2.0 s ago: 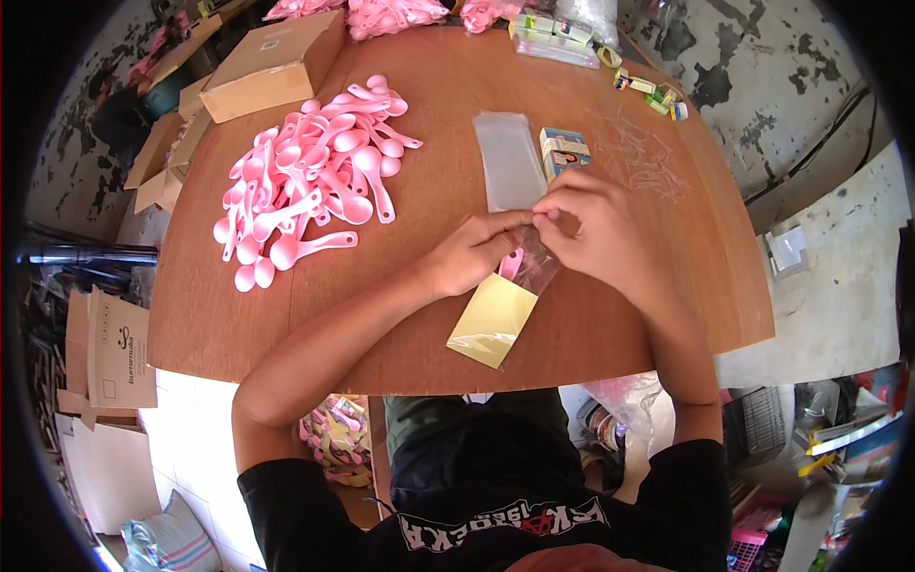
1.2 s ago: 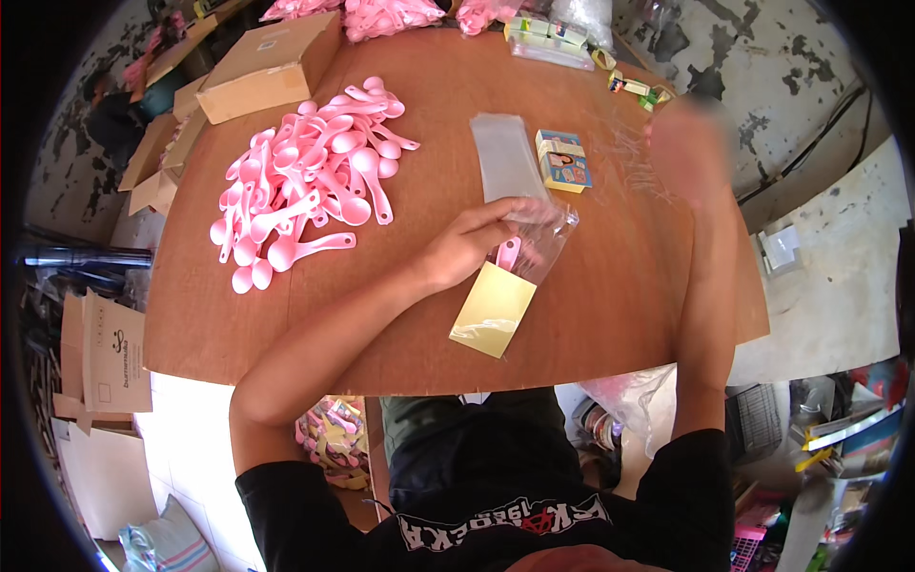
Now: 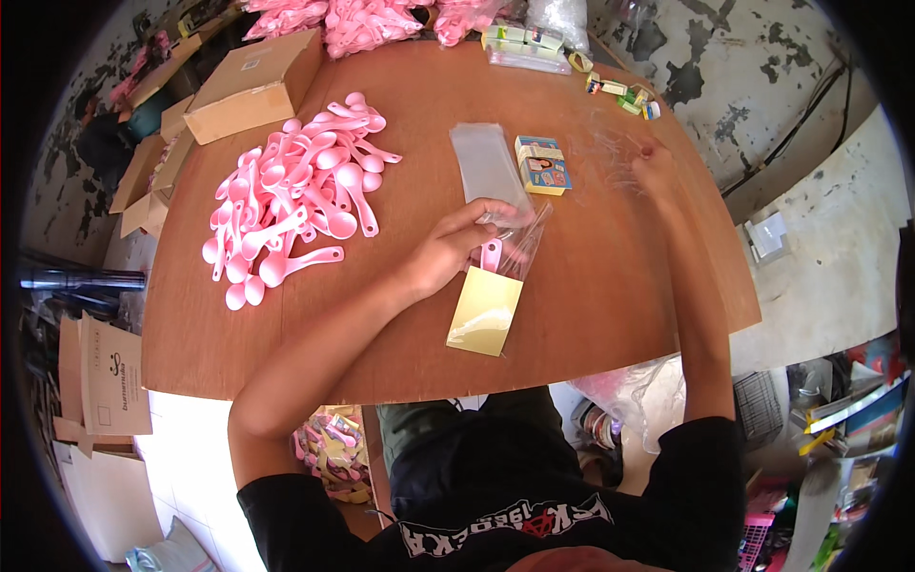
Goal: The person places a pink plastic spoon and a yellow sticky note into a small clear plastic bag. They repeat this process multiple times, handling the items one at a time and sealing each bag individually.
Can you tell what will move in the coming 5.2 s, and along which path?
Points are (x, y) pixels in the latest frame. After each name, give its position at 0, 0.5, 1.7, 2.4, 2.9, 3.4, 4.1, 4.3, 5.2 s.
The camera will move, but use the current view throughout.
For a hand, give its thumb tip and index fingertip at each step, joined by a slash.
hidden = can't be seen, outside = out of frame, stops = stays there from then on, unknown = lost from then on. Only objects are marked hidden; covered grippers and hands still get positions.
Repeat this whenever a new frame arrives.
clear bag packed with pink spoon and yellow card: (493, 285) (496, 249) (511, 259) (514, 279) (512, 282) (461, 340) hidden hidden hidden
small clear plastic bag: (488, 166) (488, 166) (488, 166) (488, 166) (488, 166) (488, 166) (488, 166) (493, 173) (426, 170)
left hand: (496, 231)/(519, 214) (493, 189)/(508, 186) (489, 224)/(494, 212) (478, 232)/(497, 217) (464, 235)/(491, 235) (436, 350)/(431, 310) (444, 494)/(446, 464) (457, 378)/(491, 347) (436, 178)/(446, 177)
right hand: (641, 157)/(644, 153) (524, 206)/(518, 204) (538, 223)/(529, 215) (552, 228)/(540, 222) (560, 242)/(541, 238) (549, 280)/(538, 248) (492, 243)/(491, 213) (504, 227)/(503, 195) (554, 169)/(575, 170)

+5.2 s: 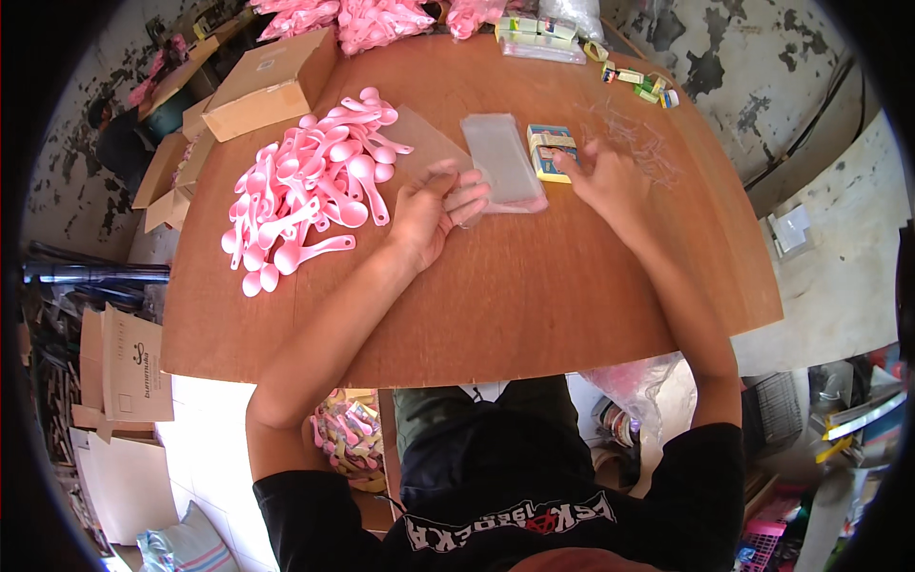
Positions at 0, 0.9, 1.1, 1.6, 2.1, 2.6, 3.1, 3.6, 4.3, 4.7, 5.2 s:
small clear plastic bag: (436, 160) (422, 166) (418, 165) (421, 161) (427, 155) (446, 173) (457, 177) (468, 187) (480, 208) (440, 215) (443, 238)
blue printed card with yellow back: (553, 152) (530, 188) (515, 193) (499, 204) (475, 187) (473, 185) (488, 191) (491, 198) (478, 195) (443, 188) hidden
left hand: (448, 168)/(459, 167) (462, 170)/(452, 158) (458, 168)/(451, 155) (468, 171)/(460, 156) (486, 182)/(489, 171) (520, 216)/(524, 195) (494, 190)/(515, 186) (486, 186)/(506, 176) (496, 191)/(513, 170) (452, 176)/(475, 164) (442, 163)/(471, 166)
right hand: (567, 158)/(590, 158) (569, 181)/(564, 179) (553, 191)/(548, 190) (534, 202)/(529, 201) (528, 194)/(521, 187) (522, 205)/(520, 191) (524, 205)/(525, 200) (520, 212)/(512, 206) (509, 229)/(505, 238) (490, 281)/(487, 277) (362, 191)/(349, 193)

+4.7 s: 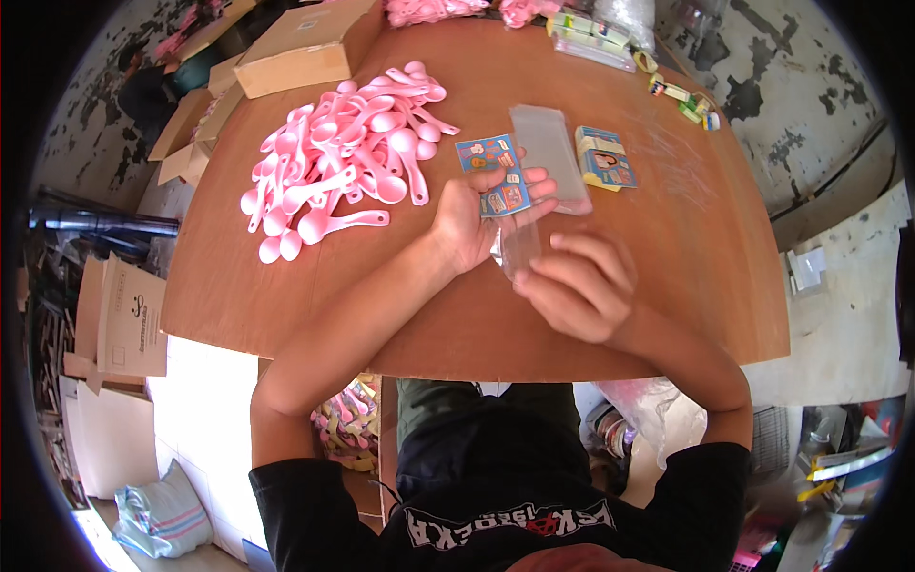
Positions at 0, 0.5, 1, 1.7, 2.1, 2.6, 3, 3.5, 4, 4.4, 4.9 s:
small clear plastic bag: (505, 204) (507, 227) (508, 226) (483, 183) (484, 185) (489, 188) (501, 196) (541, 118) (548, 143) (563, 172) (537, 255)
blue printed card with yellow back: (493, 174) hidden hidden (461, 157) (466, 159) (469, 160) (481, 165) (514, 103) (548, 190) (564, 217) (512, 288)
pink plastic spoon: (379, 176) (389, 175) (402, 138) (543, 273) (532, 254) (523, 242) (523, 224) (560, 123) (535, 144) (560, 175) (546, 240)
left hand: (502, 163)/(527, 155) (494, 148)/(521, 156) (491, 142)/(519, 148) (438, 117)/(480, 137) (444, 121)/(484, 139) (446, 119)/(493, 143) (462, 128)/(511, 153) (467, 131)/(476, 136) (553, 185)/(529, 121) (565, 204)/(554, 145) (548, 193)/(562, 176)
right hand: (535, 280)/(535, 275) (403, 165)/(388, 164) (411, 152)/(401, 135) (576, 303)/(541, 267) (556, 283)/(534, 243) (547, 270)/(540, 219) (550, 245)/(546, 202) (574, 114)/(567, 118) (565, 101)/(563, 113) (582, 111)/(573, 112) (586, 165)/(590, 145)

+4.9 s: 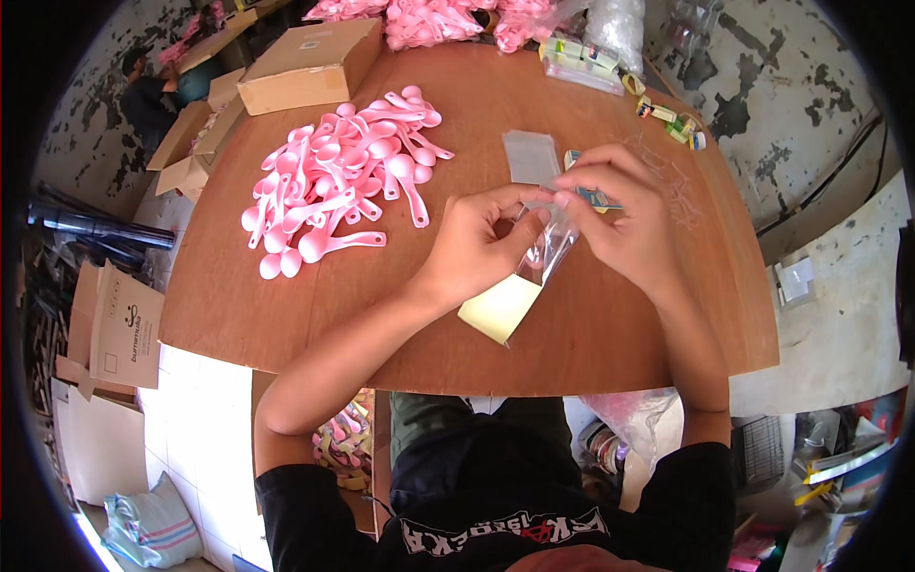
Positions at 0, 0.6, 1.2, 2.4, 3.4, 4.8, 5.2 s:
small clear plastic bag: (523, 275) (522, 296) (522, 305) (537, 221) (542, 249) hidden hidden
blue printed card with yellow back: (500, 306) (494, 325) (501, 331) (529, 254) (540, 275) hidden hidden
pink plastic spoon: (532, 260) hidden hidden hidden (528, 233) hidden hidden
left hand: (533, 215)/(546, 199) (548, 252)/(560, 224) (541, 249)/(555, 221) (538, 207)/(526, 161) (522, 211)/(531, 202) (360, 414)/(371, 395) (441, 473)/(450, 443)
right hand: (568, 188)/(571, 169) (579, 208)/(577, 200) (564, 230)/(571, 223) (548, 209)/(542, 193) (575, 220)/(567, 208) (562, 221)/(554, 213) (540, 235)/(542, 208)

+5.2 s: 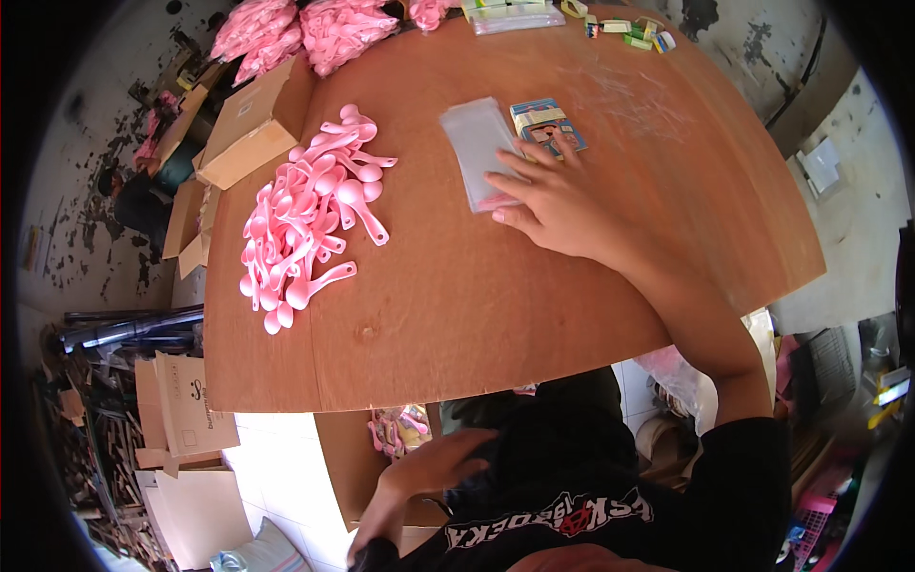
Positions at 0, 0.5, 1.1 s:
small clear plastic bag: (480, 152) (476, 145) (452, 189)
left hand: (481, 467)/(486, 435) (464, 181)/(467, 163) (441, 169)/(451, 162)
right hand: (503, 210)/(499, 180) (502, 211)/(502, 161) (566, 141)/(593, 131)

